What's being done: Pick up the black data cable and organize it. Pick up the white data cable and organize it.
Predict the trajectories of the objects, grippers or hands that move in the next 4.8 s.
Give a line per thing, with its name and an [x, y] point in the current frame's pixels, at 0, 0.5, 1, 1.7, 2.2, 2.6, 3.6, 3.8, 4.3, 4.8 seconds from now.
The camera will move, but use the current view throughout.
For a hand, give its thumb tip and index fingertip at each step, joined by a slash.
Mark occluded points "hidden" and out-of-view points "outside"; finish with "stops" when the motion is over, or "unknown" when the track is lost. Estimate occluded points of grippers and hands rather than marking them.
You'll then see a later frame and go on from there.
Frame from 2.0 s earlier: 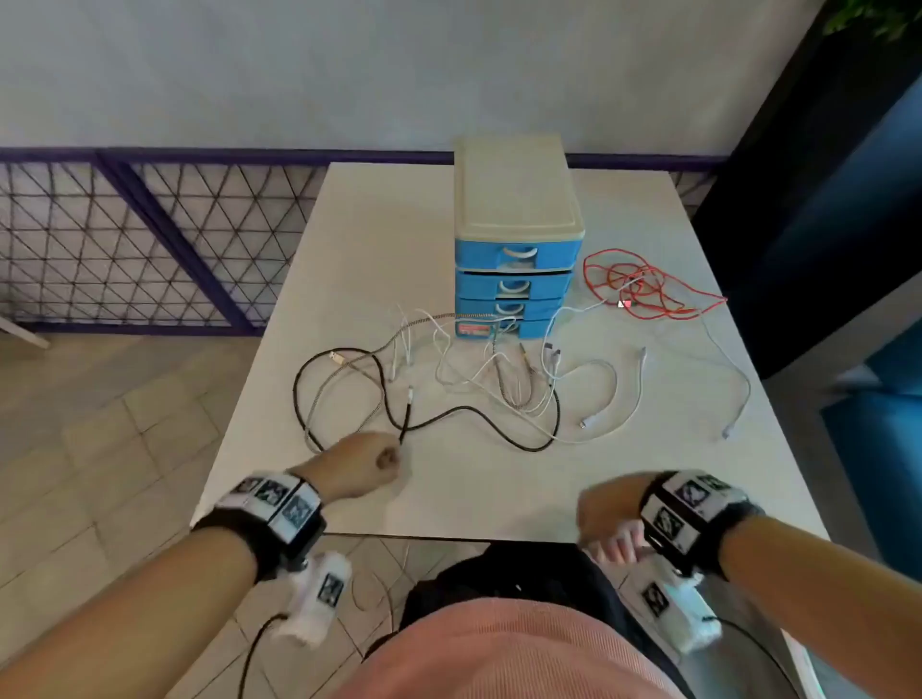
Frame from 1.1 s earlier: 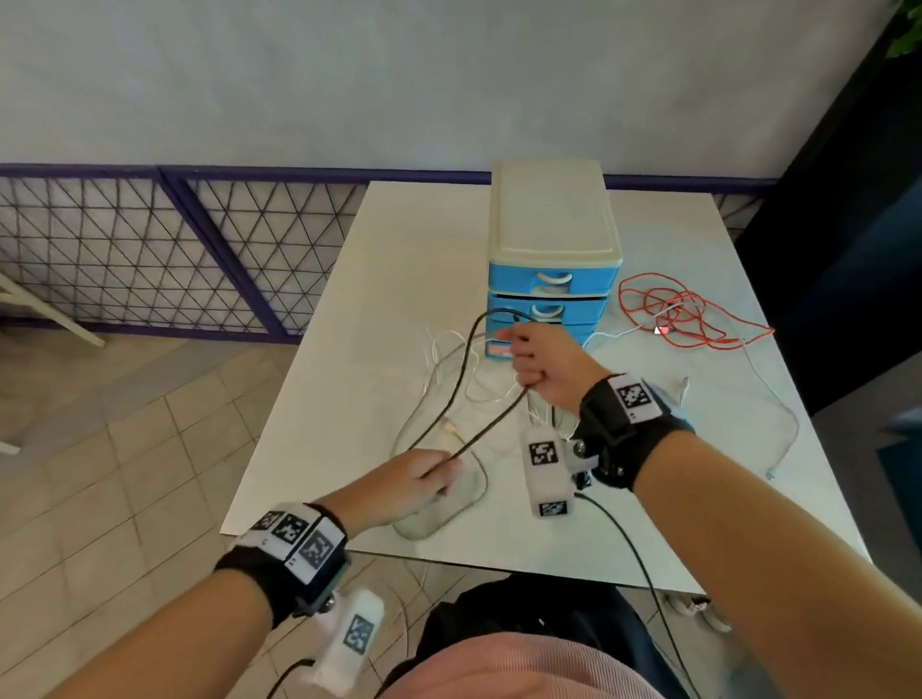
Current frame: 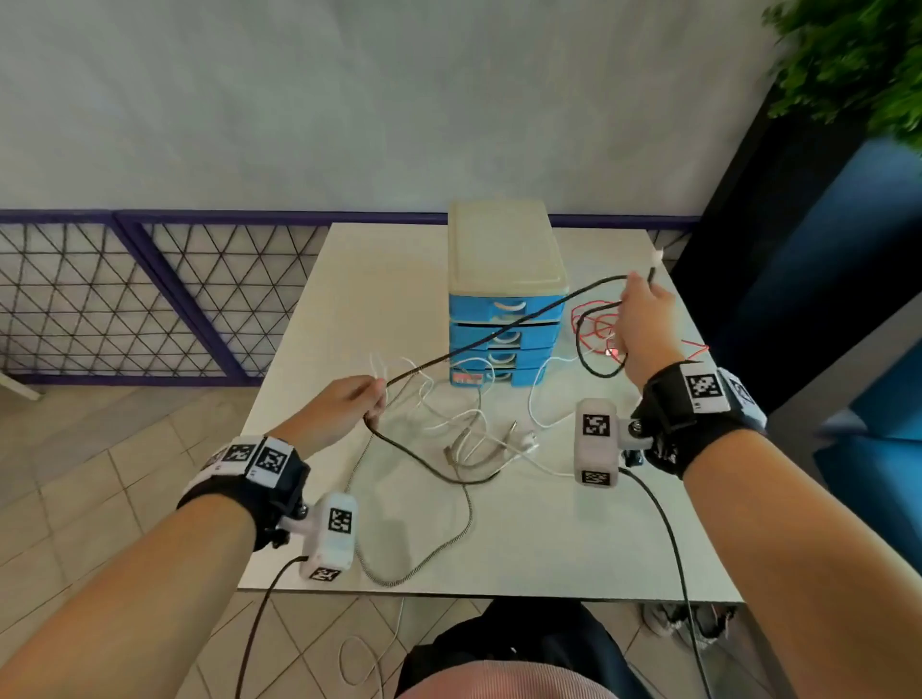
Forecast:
black data cable: [507, 326] [521, 270] [540, 357] [460, 426] [489, 420] [489, 403] [507, 425] [508, 422] [503, 426] [485, 440]
gray braided data cable: [439, 548] [439, 548] [439, 548] [439, 548] [435, 460] [493, 437] [521, 339] [501, 329] [423, 355] [418, 384]
white data cables: [468, 425] [468, 425] [468, 425] [468, 425] [468, 425] [468, 425] [468, 425] [468, 425] [468, 425] [461, 465]
left hand: [383, 379]/[379, 410] [490, 361]/[489, 395] [439, 371]/[451, 393] [389, 445]/[376, 460] [414, 404]/[417, 411] [478, 389]/[475, 422] [377, 392]/[369, 416] [357, 358]/[360, 383] [425, 401]/[427, 401] [470, 541]/[469, 538]
right hand: [631, 276]/[620, 294] [517, 286]/[535, 289] [543, 345]/[549, 344] [523, 368]/[533, 391] [507, 364]/[503, 384] [507, 308]/[498, 321] [615, 224]/[610, 258] [588, 248]/[582, 289] [541, 338]/[543, 359] [546, 334]/[531, 352]

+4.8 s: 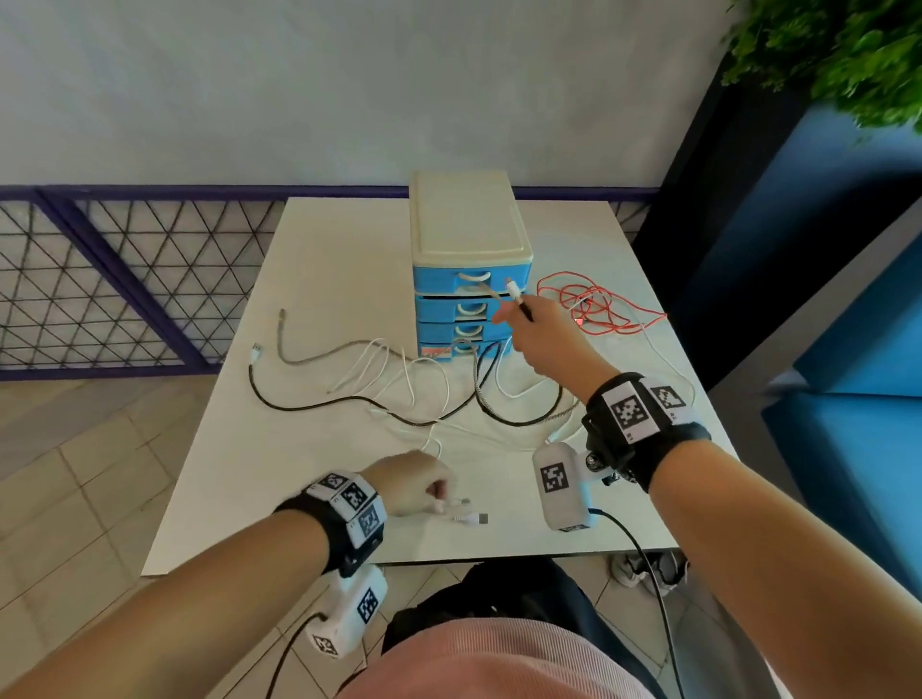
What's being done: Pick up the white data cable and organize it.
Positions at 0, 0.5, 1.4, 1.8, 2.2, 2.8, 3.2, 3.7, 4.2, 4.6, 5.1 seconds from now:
black data cable: [454, 409] [473, 404] [479, 395] [475, 404] [471, 401] [468, 344] [472, 400] [451, 398] [425, 365] [417, 338] [423, 389]
gray braided data cable: [375, 343] [333, 357] [323, 361] [417, 361] [344, 351] [381, 347] [382, 345] [425, 376] [419, 376] [418, 347] [423, 381]
white data cables: [429, 432] [429, 396] [457, 355] [443, 356] [463, 379] [462, 372] [458, 398] [446, 384] [437, 374] [428, 344] [411, 366]
left hand: [443, 509]/[442, 506] [448, 311]/[443, 323] [427, 333]/[437, 328] [395, 299]/[398, 293] [451, 315]/[444, 309] [456, 316]/[457, 371] [446, 382]/[446, 349] [445, 398]/[428, 413] [322, 371]/[318, 364] [265, 284]/[268, 261] [356, 329]/[367, 332]
right hand: [510, 302]/[496, 321] [457, 301]/[449, 328] [501, 283]/[485, 294] [498, 310]/[500, 325] [470, 272]/[449, 301] [510, 242]/[495, 263] [491, 260]/[480, 263] [518, 258]/[507, 266] [552, 282]/[534, 290] [565, 307]/[548, 319] [518, 292]/[507, 310]

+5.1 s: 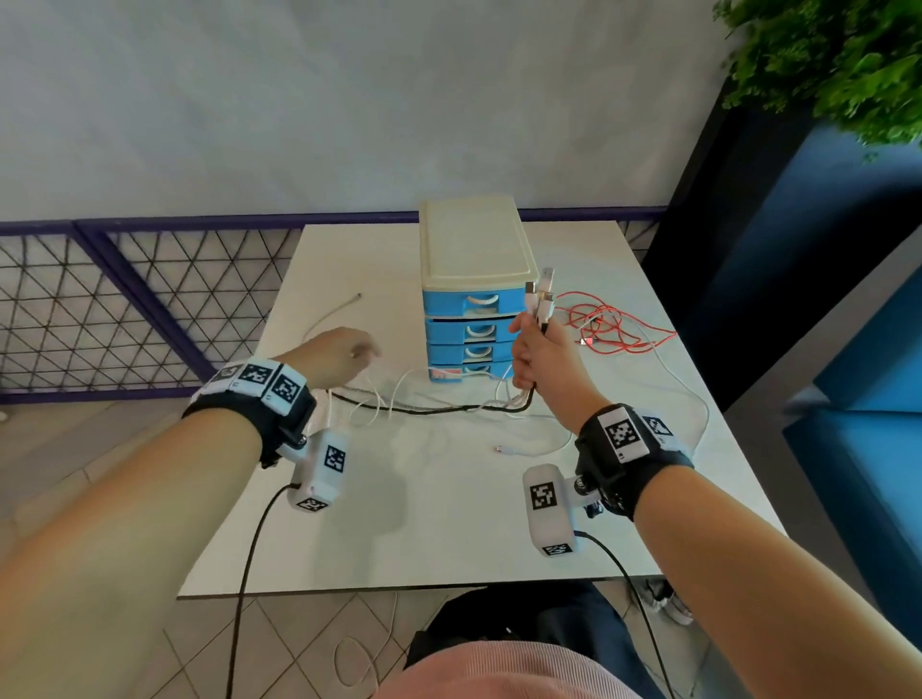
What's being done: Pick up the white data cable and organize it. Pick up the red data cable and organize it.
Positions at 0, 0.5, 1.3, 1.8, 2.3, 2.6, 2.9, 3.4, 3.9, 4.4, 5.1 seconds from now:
black data cable: [432, 411] [461, 434] [419, 430] [431, 414] [434, 422] [437, 405] [449, 385] [453, 372] [449, 385] [320, 407] [383, 376]
gray braided data cable: [432, 404] [447, 427] [421, 401] [431, 396] [433, 408] [440, 396] [450, 379] [455, 366] [455, 379] [332, 388] [398, 345]
white data cables: [418, 392] [461, 424] [423, 392] [433, 386] [439, 401] [446, 386] [457, 372] [461, 357] [463, 373] [470, 329] [400, 323]
long white data cable: [653, 352] [653, 352] [653, 352] [608, 332] [600, 333] [538, 352] [556, 334] [560, 337] [556, 328] [598, 328] [519, 370]
red data cable: [608, 324] [608, 324] [608, 324] [608, 324] [608, 324] [608, 324] [608, 324] [594, 311] [551, 347] [521, 340] [491, 401]
left hand: [368, 352]/[379, 355] [490, 338]/[503, 357] [445, 351]/[452, 352] [444, 333]/[456, 335] [437, 332]/[456, 342] [453, 313]/[467, 329] [467, 298]/[479, 316] [472, 294]/[483, 307] [499, 311]/[496, 319] [504, 295]/[505, 295] [429, 258]/[439, 268]
right hand: [525, 315]/[514, 333] [462, 367]/[454, 357] [521, 439]/[519, 430] [455, 337]/[454, 345] [473, 336]/[475, 364] [549, 358]/[545, 355] [587, 351]/[590, 345] [592, 354]/[583, 346] [527, 368]/[532, 365] [522, 307]/[507, 309] [428, 290]/[418, 310]

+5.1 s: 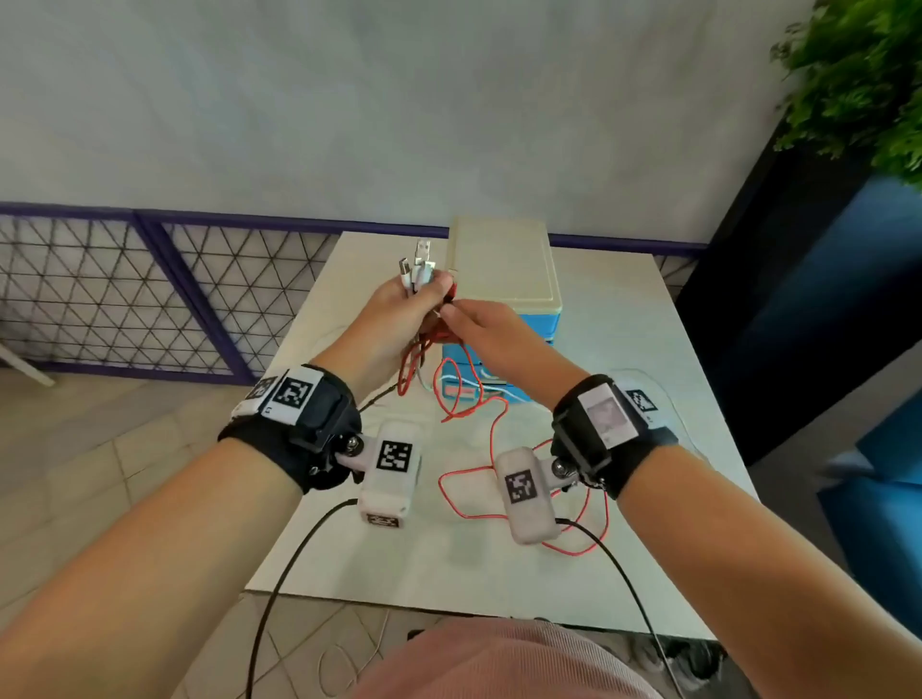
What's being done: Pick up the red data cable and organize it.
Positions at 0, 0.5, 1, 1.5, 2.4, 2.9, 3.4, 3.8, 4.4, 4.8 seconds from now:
black data cable: [389, 389] [384, 374] [397, 381] [412, 378] [395, 395] [416, 389] [420, 388] [424, 391] [423, 397] [427, 386]
gray braided data cable: [408, 360] [382, 362] [387, 372] [396, 367] [384, 381] [406, 375] [423, 374] stops
white data cables: [412, 339] [388, 345] [390, 361] [398, 360] [389, 374] [412, 368] [427, 367] [430, 371] [433, 377] [444, 358]
long white data cable: [526, 399] [584, 388] [593, 386] [596, 382] [589, 373] [578, 369] [580, 369] [605, 364] [580, 370] [579, 371]
red data cable: [483, 432] [495, 466] [502, 463] [502, 457] [506, 447] [498, 452] [485, 435] [488, 431] [481, 438] [483, 440]
left hand: [448, 277]/[456, 288] [382, 257]/[394, 276] [389, 279]/[395, 290] [413, 282]/[419, 300] [415, 303]/[415, 324] [447, 284]/[452, 311] [445, 285]/[471, 302] [450, 327]/[456, 323] [469, 326]/[483, 328] [477, 343]/[485, 349]
right hand: [443, 309]/[432, 327] [482, 393]/[484, 409] [486, 358]/[483, 360] [455, 359]/[453, 365] [486, 350]/[476, 350] [472, 291]/[452, 304] [439, 288]/[416, 291] [443, 297]/[443, 315] [450, 293]/[444, 301] [460, 286]/[439, 301]

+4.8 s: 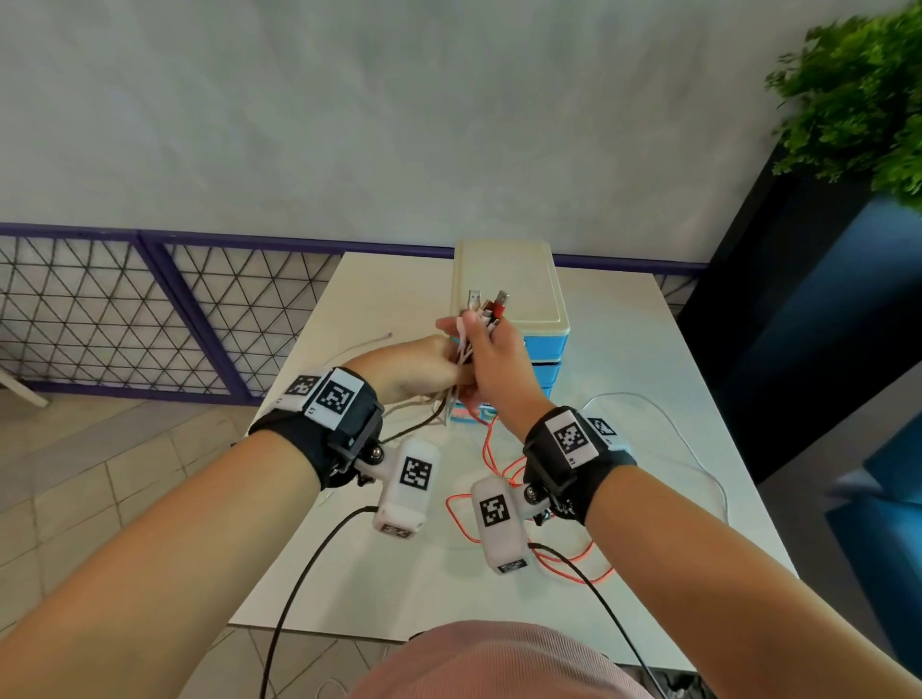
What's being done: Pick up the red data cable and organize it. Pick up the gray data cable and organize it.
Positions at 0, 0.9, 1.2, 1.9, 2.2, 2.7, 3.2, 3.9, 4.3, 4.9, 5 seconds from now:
black data cable: [436, 411] [477, 381] [474, 373] [523, 392] [539, 380] [509, 405] [502, 407] [506, 373] [511, 382] [504, 366] [508, 370]
gray braided data cable: [436, 399] [477, 381] [474, 375] [523, 392] [539, 380] [509, 405] [513, 407] [510, 376] [515, 382] [508, 369] [511, 373]
white data cables: [454, 382] [477, 385] [474, 379] [523, 395] [539, 382] [509, 405] [514, 410] [513, 379] stops
long white data cable: [594, 396] [462, 431] [444, 394] [519, 407] [526, 398] [512, 419] [516, 422] [520, 398] [524, 401] [517, 389] [519, 389]
red data cable: [497, 468] [513, 504] [434, 523] [359, 506] [364, 512] [389, 493] [387, 490] [417, 506] [424, 509] [426, 509] [434, 502]
left hand: [488, 367]/[495, 373] [476, 421]/[461, 437] [418, 418]/[398, 429] [552, 410]/[537, 424] [544, 390]/[530, 423] [496, 382]/[495, 398] [506, 397]/[489, 360] [470, 346]/[460, 382] [482, 351]/[460, 381] [476, 367]/[471, 386] [480, 367]/[478, 387]
right hand: [470, 310]/[449, 325] [554, 253]/[539, 287] [617, 241]/[598, 274] [537, 292]/[530, 328] [569, 280]/[559, 315] [490, 350]/[507, 374] [488, 355]/[461, 374] [498, 343]/[475, 354] [486, 360]/[470, 382] [500, 333]/[496, 356] [505, 324]/[497, 359]

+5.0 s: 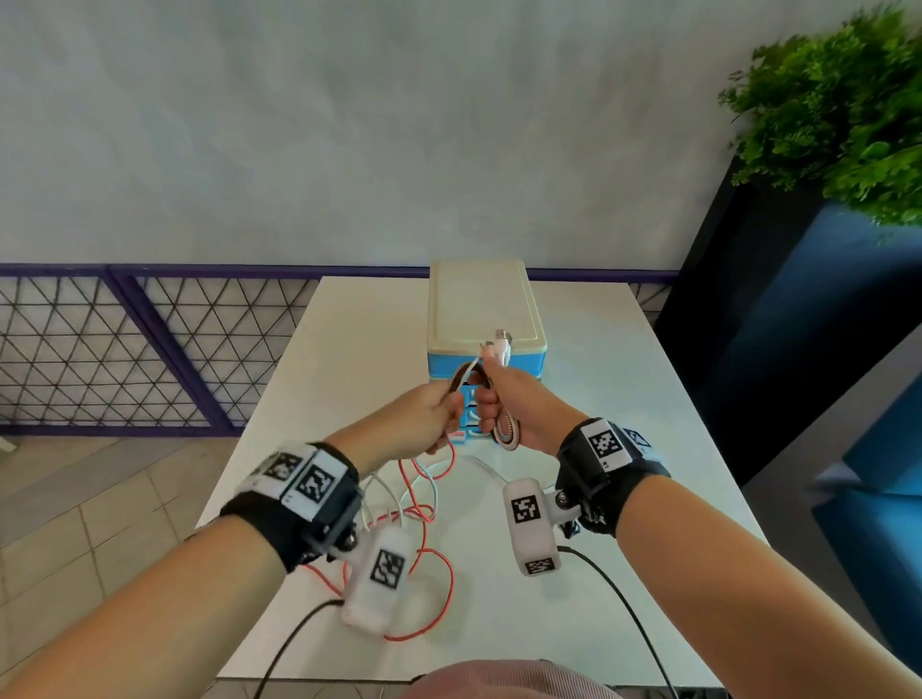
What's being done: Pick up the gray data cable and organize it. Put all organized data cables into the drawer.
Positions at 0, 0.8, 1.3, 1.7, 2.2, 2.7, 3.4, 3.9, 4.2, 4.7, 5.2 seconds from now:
black data cable: [487, 392] [495, 410] [493, 390] [523, 384] [513, 383] [527, 393] [520, 403] [500, 431] [511, 429] [515, 388] [524, 396]
gray braided data cable: [490, 395] [495, 410] [493, 390] [523, 384] [513, 383] [523, 390] [520, 403] [500, 431] [511, 429] [515, 388] [524, 389]
white data cables: [494, 401] [498, 413] [493, 390] [523, 384] [513, 387] [525, 399] [520, 406] [500, 431] [511, 429] [515, 388] [527, 397]
long white data cable: [498, 411] [498, 418] [493, 398] [516, 392] [511, 393] [525, 402] [520, 415] [500, 435] [511, 434] [518, 403] [527, 411]
red data cable: [418, 533] [434, 552] [437, 548] [425, 535] [434, 527] [449, 551] [433, 515] [446, 513] [446, 514] [428, 508] [436, 508]
left hand: [459, 391]/[456, 411] [509, 423]/[503, 456] [512, 458]/[494, 478] [445, 474]/[439, 482] [489, 433]/[479, 384] [495, 435]/[479, 463] [476, 393]/[463, 406] [481, 413]/[464, 374] [480, 414]/[467, 397] [416, 437]/[411, 450] [402, 386]/[411, 386]
right hand: [481, 346]/[474, 381] [479, 346]/[484, 377] [504, 308]/[490, 339] [555, 280]/[545, 313] [521, 289]/[524, 334] [586, 285]/[570, 315] [496, 337]/[492, 358] [458, 382]/[466, 422] [460, 396]/[477, 418] [493, 366]/[489, 374] [511, 374]/[519, 380]

